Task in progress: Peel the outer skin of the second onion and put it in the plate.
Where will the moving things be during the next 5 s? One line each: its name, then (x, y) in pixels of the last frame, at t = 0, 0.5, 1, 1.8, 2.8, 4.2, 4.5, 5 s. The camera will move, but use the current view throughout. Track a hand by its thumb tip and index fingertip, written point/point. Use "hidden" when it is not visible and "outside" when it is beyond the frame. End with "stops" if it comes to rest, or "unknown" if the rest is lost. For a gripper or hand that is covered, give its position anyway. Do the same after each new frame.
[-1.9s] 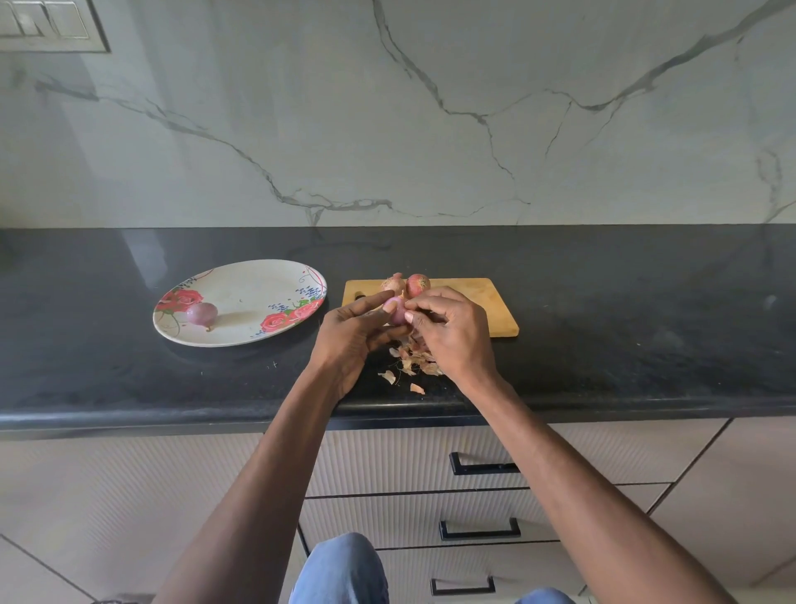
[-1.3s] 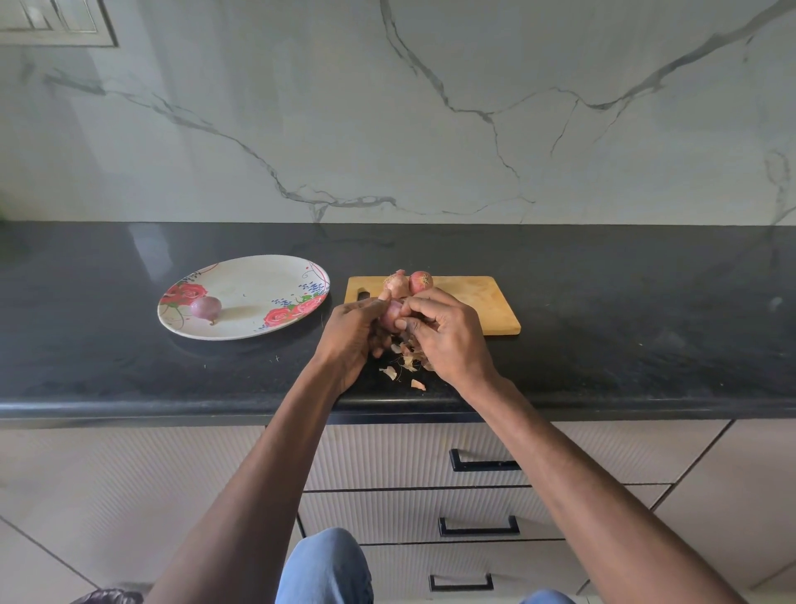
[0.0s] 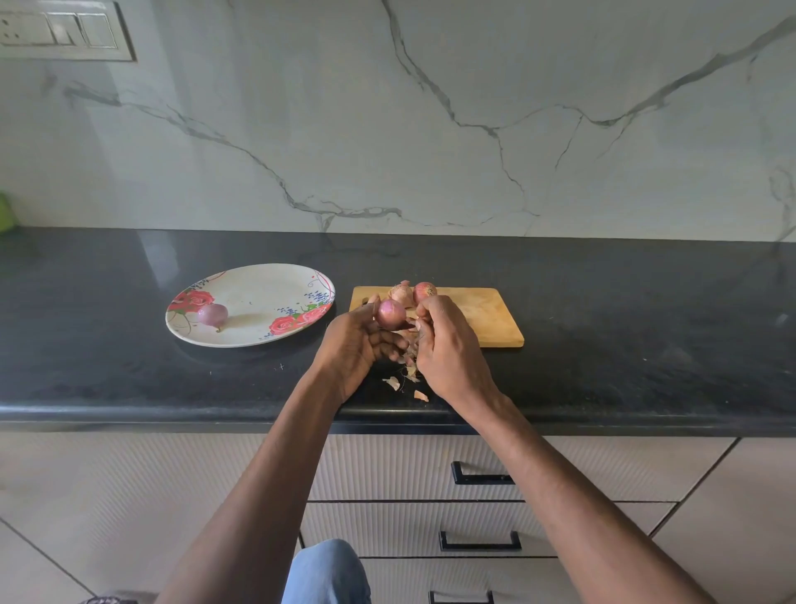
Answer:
left hand: (377, 298)/(401, 317) (386, 300)/(400, 315) (389, 309)/(397, 319) (394, 309)/(388, 321) (375, 305)/(394, 320) (388, 315)/(396, 315) stops
right hand: (421, 322)/(421, 315) (413, 324)/(409, 301) (413, 323)/(410, 302) (409, 332)/(410, 327) (414, 325)/(409, 321) (413, 324)/(406, 308) (412, 322)/(410, 305) (419, 320)/(417, 306)

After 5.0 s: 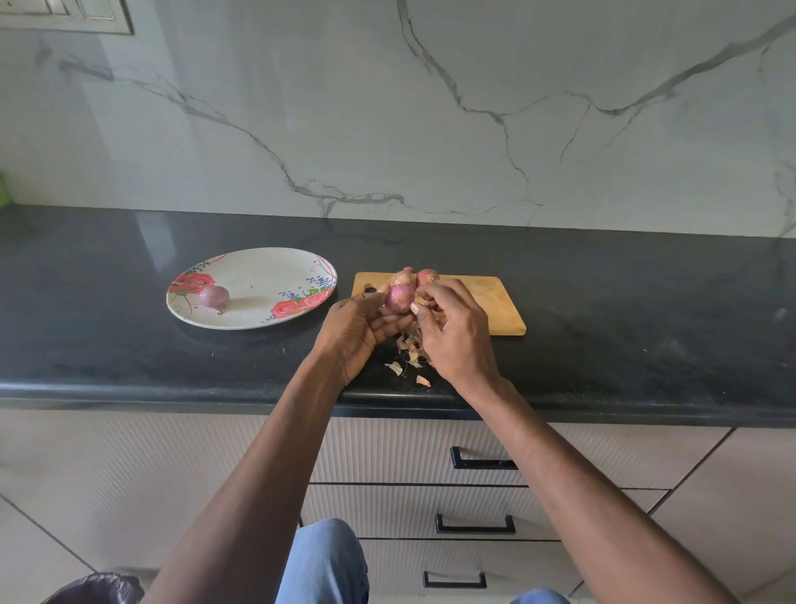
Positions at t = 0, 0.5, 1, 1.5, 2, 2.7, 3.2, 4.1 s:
left hand: (388, 296)/(398, 299) (397, 298)/(397, 304) (399, 297)/(400, 308) (397, 296)/(396, 305) (396, 297)/(393, 305) (380, 288)/(394, 300) (404, 304)/(408, 290) (410, 309)/(413, 304)
right hand: (422, 306)/(421, 292) (415, 310)/(411, 298) (419, 310)/(411, 299) (420, 309)/(413, 291) (423, 307)/(421, 294) (421, 320)/(411, 313) (424, 306)/(420, 305) (424, 306)/(422, 303)

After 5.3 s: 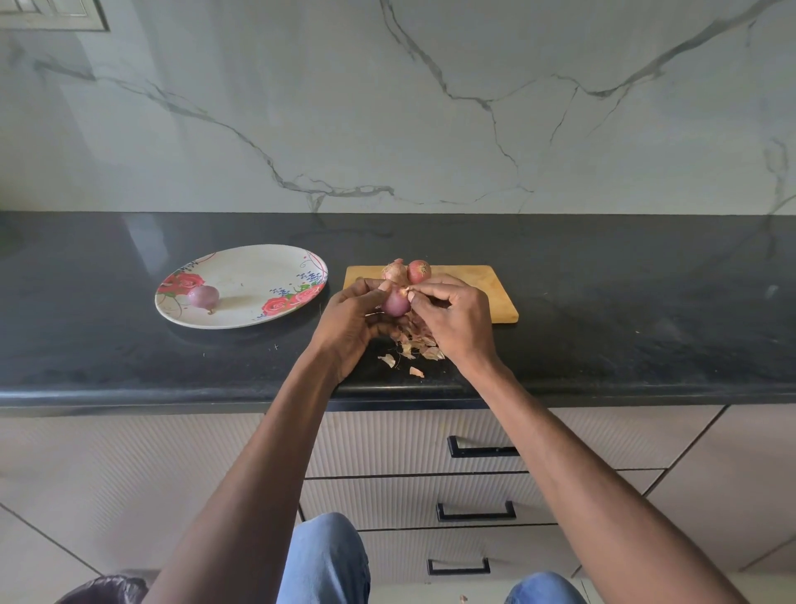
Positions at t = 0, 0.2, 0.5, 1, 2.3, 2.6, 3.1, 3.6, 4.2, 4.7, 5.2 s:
left hand: (387, 289)/(391, 293) (386, 289)/(392, 294) (397, 289)/(397, 297) (391, 292)/(399, 304) (406, 296)/(402, 292) (402, 296)/(404, 297) (397, 287)/(407, 300) (373, 278)/(390, 297) (387, 282)/(388, 294) (398, 290)/(400, 299) (392, 286)/(404, 306)
right hand: (412, 294)/(411, 283) (405, 301)/(406, 289) (406, 301)/(407, 303) (412, 306)/(423, 313) (407, 301)/(414, 309) (404, 299)/(418, 310) (411, 301)/(424, 308) (418, 297)/(423, 308) (406, 299)/(406, 291) (411, 299)/(421, 315) (412, 300)/(421, 313)

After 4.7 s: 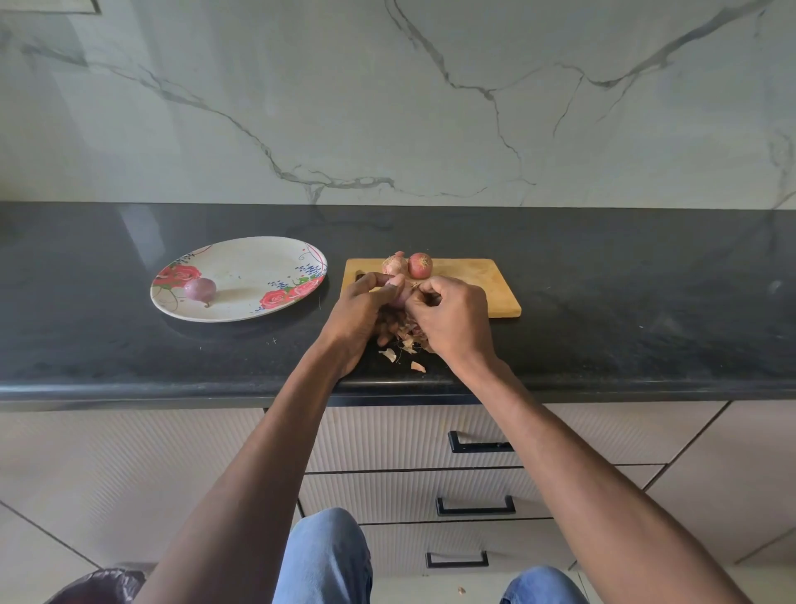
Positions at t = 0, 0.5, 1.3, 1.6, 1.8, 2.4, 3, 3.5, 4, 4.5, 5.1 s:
small red onion: (398, 291) (401, 294) (401, 293) (402, 294) (403, 291) (401, 294) (381, 285) (390, 289) (400, 298) (399, 290) (396, 291)
left hand: (400, 283)/(401, 292) (393, 279)/(405, 299) (403, 269)/(411, 289) (398, 281)/(411, 286) (384, 283)/(393, 285) (397, 283)/(406, 293) (369, 278)/(387, 277) (376, 272)/(391, 280) (395, 278)/(396, 290) (408, 289)/(401, 285) (383, 285)/(399, 287)
right hand: (413, 293)/(422, 309) (413, 293)/(423, 307) (418, 281)/(421, 305) (421, 284)/(419, 306) (429, 283)/(427, 304) (425, 284)/(428, 310) (433, 278)/(430, 309) (398, 288)/(403, 277) (399, 291)/(405, 302) (406, 290)/(408, 290) (418, 287)/(412, 294)

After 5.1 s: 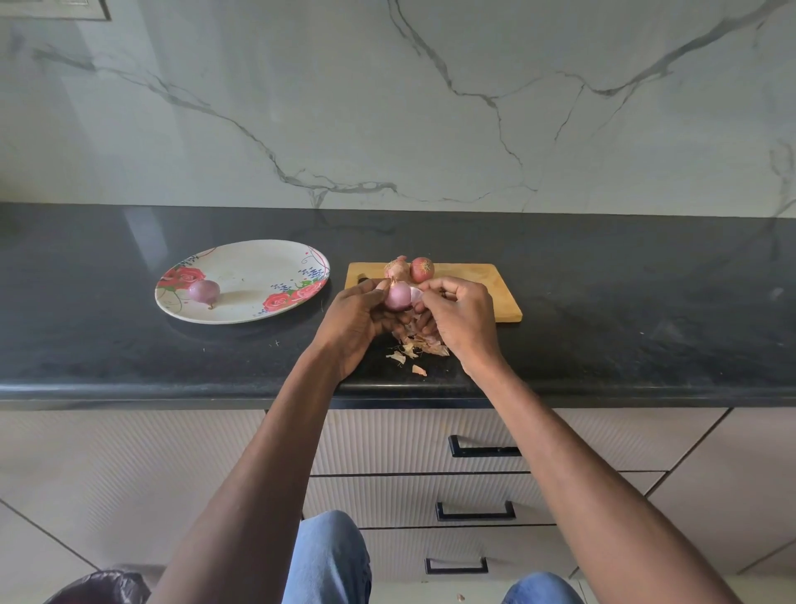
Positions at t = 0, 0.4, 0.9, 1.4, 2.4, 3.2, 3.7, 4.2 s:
left hand: (385, 289)/(401, 291) (402, 291)/(396, 290) (388, 289)/(402, 285) (403, 292)/(405, 290) (399, 289)/(401, 288) (399, 285)/(409, 286) (399, 289)/(404, 288) (405, 294)/(403, 292)
right hand: (419, 291)/(414, 298) (417, 293)/(413, 296) (423, 295)/(418, 282) (400, 296)/(409, 296) (421, 295)/(422, 292) (410, 293)/(411, 284) (410, 289)/(410, 289) (406, 290)/(410, 300)

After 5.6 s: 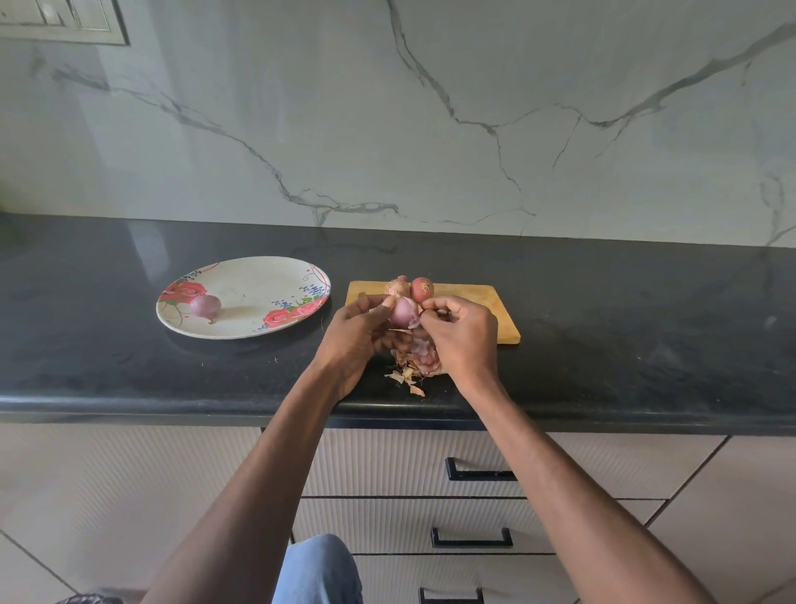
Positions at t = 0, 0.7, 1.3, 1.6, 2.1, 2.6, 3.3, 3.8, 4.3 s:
right hand: (418, 311)/(418, 311) (409, 312)/(408, 308) (417, 317)/(415, 308) (404, 321)/(413, 291) (407, 306)/(409, 300) (420, 312)/(415, 304) (408, 313)/(415, 322) (412, 307)/(419, 314) (412, 312)/(407, 314)

